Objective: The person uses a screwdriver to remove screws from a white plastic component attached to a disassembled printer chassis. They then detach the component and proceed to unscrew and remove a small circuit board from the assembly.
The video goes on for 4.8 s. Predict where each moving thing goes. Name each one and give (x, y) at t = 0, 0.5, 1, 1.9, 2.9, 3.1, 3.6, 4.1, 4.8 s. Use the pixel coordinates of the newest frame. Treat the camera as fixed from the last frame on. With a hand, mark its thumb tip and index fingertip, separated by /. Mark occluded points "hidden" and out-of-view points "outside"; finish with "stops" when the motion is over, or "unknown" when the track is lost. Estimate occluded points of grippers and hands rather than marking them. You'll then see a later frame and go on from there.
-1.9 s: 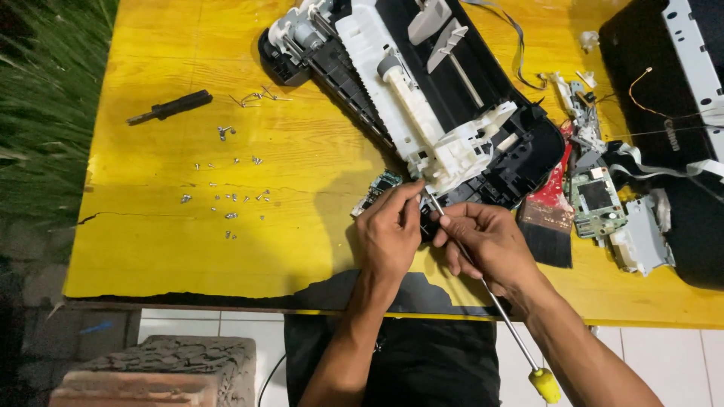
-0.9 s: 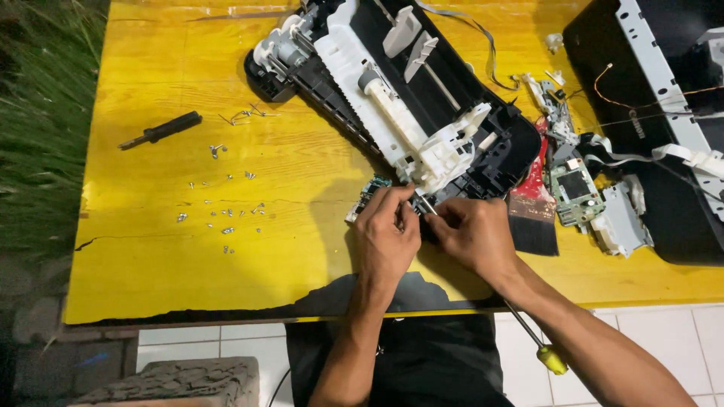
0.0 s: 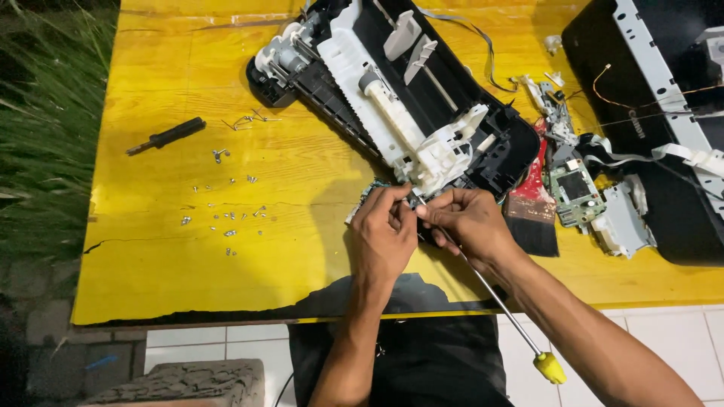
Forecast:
long screwdriver with yellow handle: (485, 285) (487, 289) (488, 300) (481, 308) (471, 302) (469, 299) (474, 301) (472, 304) (467, 310)
left hand: (399, 205)/(409, 190) (477, 279)/(453, 301) (485, 285)/(494, 297) (474, 282)/(490, 272) (463, 288)/(475, 278) (466, 287)/(471, 263) (465, 284)/(486, 284) (465, 286)/(477, 286) (453, 283)/(483, 284)
right hand: (420, 211)/(427, 214) (427, 212)/(424, 217) (433, 223)/(419, 228) (437, 233)/(419, 232) (434, 233)/(424, 234) (433, 235)/(427, 235) (442, 234)/(424, 236) (433, 231)/(433, 235) (429, 241)/(436, 245)

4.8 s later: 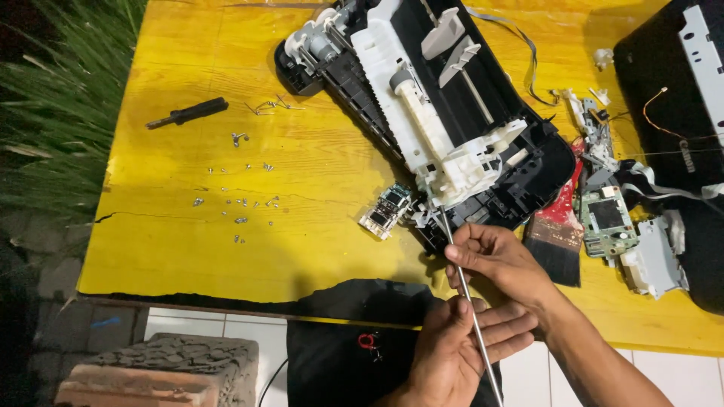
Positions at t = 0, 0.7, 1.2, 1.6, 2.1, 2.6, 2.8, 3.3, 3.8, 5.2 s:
long screwdriver with yellow handle: (478, 331) (482, 339) (450, 347) (436, 339) (429, 343) (412, 344) (408, 344) (411, 345) (410, 344) (313, 253)
small silver screw: hidden (426, 224) (398, 234) (274, 185) (244, 184) (227, 169) (224, 176) (238, 167) (243, 168) hidden
left hand: (467, 301)/(499, 305) (436, 305)/(433, 297) (392, 230)/(397, 227) (270, 185)/(276, 181) (250, 192)/(234, 178) (225, 173)/(225, 167) (222, 175)/(222, 174) (232, 167)/(233, 158) (238, 172)/(246, 162) (234, 164)/(239, 158)
right hand: (446, 253)/(453, 258) (443, 276)/(452, 282) (414, 285)/(424, 291) (403, 280)/(415, 286) (397, 286)/(409, 291) (375, 292)/(386, 294) (373, 293)/(383, 295) (370, 295)/(380, 297) (369, 295)/(377, 296) (273, 203)/(260, 202)

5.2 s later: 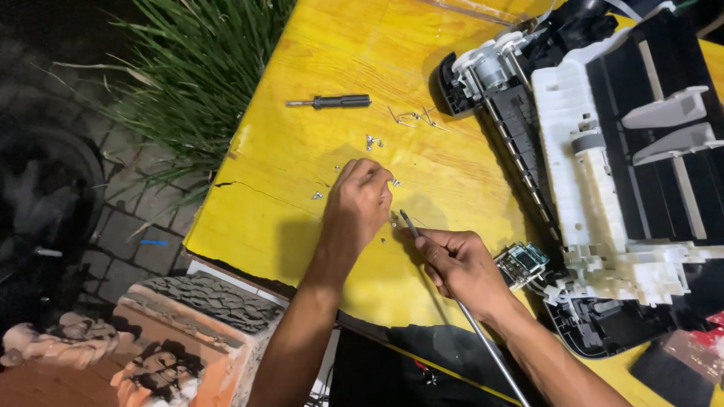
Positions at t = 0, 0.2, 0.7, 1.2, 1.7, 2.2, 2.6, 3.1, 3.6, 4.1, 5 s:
long screwdriver with yellow handle: (481, 332) (488, 338) (494, 357) (458, 294) (493, 283) (542, 312) stops
white and black paper feed assembly: (620, 162) (620, 162) (620, 162) (620, 162) (620, 162) (620, 162) (616, 177) (622, 183) (628, 186) (634, 189) (655, 189)
left hand: (382, 183)/(390, 178) (380, 187)/(390, 177) (455, 315)/(441, 276) (453, 291)/(445, 255) (475, 268)/(475, 249) (568, 290)/(597, 266) (607, 295)/(650, 277) (604, 287)/(651, 272) (608, 289)/(650, 277) (607, 289)/(640, 280) (596, 272)/(625, 261)
right hand: (422, 243)/(402, 233) (430, 250)/(410, 244) (454, 267)/(449, 280) (559, 335)/(556, 297) (665, 341)/(707, 333) (604, 304)/outside (597, 304)/(721, 299) (612, 303)/outside (607, 305)/outside (614, 303)/outside (690, 363)/outside

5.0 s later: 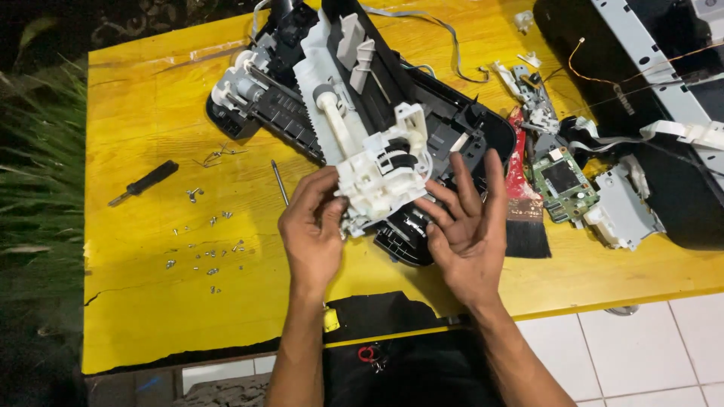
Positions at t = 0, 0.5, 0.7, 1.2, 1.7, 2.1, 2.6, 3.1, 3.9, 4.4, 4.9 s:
long screwdriver with yellow handle: (284, 198) (284, 198) (284, 198) (284, 198) (297, 248) (288, 246) (470, 282) (479, 313) (473, 302) (473, 309) (454, 308)
white and black paper feed assembly: (356, 113) (339, 105) (335, 104) (360, 118) (360, 120) (360, 120) (360, 120) (363, 115) (350, 98) (355, 100) (344, 101)
small circuit board on white bracket: hidden (323, 240) (333, 228) (354, 241) (347, 236) (347, 236) (347, 236) hidden hidden hidden hidden
left hand: (339, 201)/(343, 181) (303, 199)/(301, 173) (292, 198)/(290, 173) (341, 205)/(344, 184) (277, 222)/(273, 218) (288, 242)/(290, 251) (417, 249)/(407, 234) (397, 189)/(413, 161) (392, 165)/(381, 124) (405, 175)/(390, 135) (408, 186)/(365, 142)
right hand: (428, 228)/(497, 155) (384, 218)/(414, 177) (372, 221)/(391, 183) (401, 234)/(417, 190) (420, 236)/(439, 193) (392, 279)/(385, 274) (473, 284)/(449, 258) (462, 268)/(434, 267) (452, 251)/(416, 246) (441, 248)/(408, 239) (431, 256)/(398, 246)

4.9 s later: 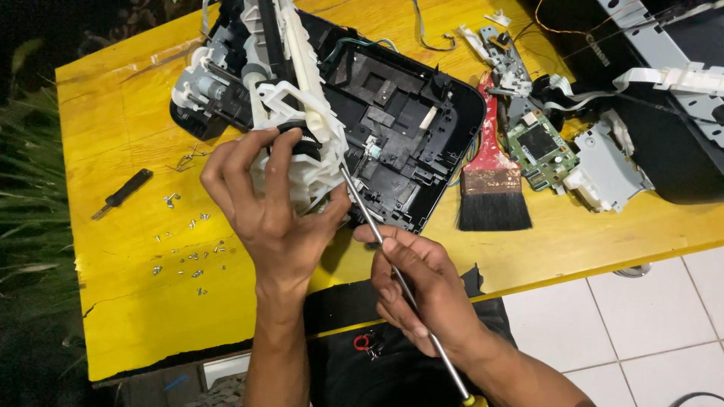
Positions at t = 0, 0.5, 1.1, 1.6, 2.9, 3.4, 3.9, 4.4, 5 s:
long screwdriver with yellow handle: (411, 296) (403, 310) (413, 306) (436, 298) (442, 291) (448, 277) (438, 281) (453, 280) (446, 284)
white and black paper feed assembly: (283, 90) (284, 91) (299, 95) (311, 97) (312, 93) (308, 88) (317, 92) (320, 88) (317, 83)
small circuit board on white bracket: hidden hidden hidden (291, 225) (290, 222) (290, 221) (295, 224) (316, 226) (342, 227)
left hand: (348, 174)/(296, 133) (344, 167)/(293, 128) (357, 185)/(332, 148) (353, 181)/(358, 150) (375, 177)/(358, 149) (374, 173)/(353, 148) (364, 178)/(367, 147) (353, 166)/(323, 118) (378, 147)/(355, 121)
right hand: (386, 244)/(355, 237) (379, 244)/(348, 240) (393, 245)/(378, 234) (405, 225)/(386, 223) (407, 222)/(388, 198) (398, 215)/(382, 195) (396, 211)/(384, 238) (405, 200)/(390, 205) (399, 197)/(386, 201)

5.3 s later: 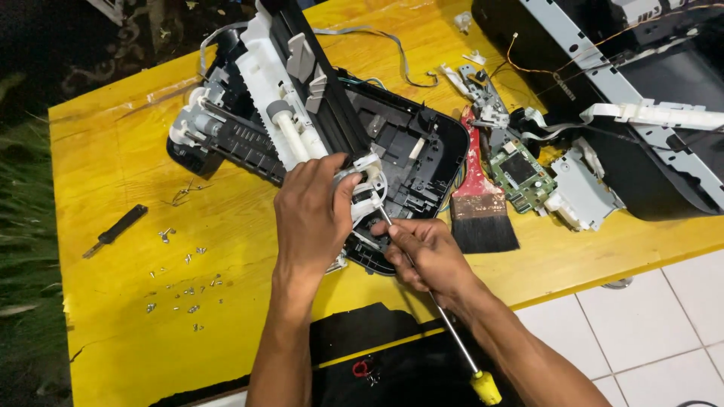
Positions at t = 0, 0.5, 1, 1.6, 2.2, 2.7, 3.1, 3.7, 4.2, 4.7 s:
long screwdriver with yellow handle: (437, 301) (433, 294) (433, 293) (438, 296) (446, 292) (444, 290) (439, 287) (438, 290) (436, 288) (432, 283)
white and black paper feed assembly: (311, 119) (306, 123) (295, 130) (295, 130) (295, 130) (295, 129) (284, 129) (287, 127) (278, 127) (274, 123)
small circuit board on white bracket: (337, 262) (335, 279) stops
left hand: (354, 175)/(346, 159) (362, 166)/(339, 149) (354, 231)/(352, 230) (449, 295)/(431, 317) (451, 285)/(430, 314) (352, 162)/(334, 151) (343, 164)/(328, 154) (359, 146)/(335, 152) (324, 160)/(308, 161) (320, 165)/(304, 163)
right hand: (392, 229)/(376, 231) (392, 223)/(381, 208) (386, 226)/(381, 208) (385, 223)/(381, 212) (482, 316)/(470, 333) (469, 320)/(440, 302) (448, 308)/(430, 279) (476, 343)/(452, 301) (473, 333)/(452, 293) (463, 324)/(444, 283)

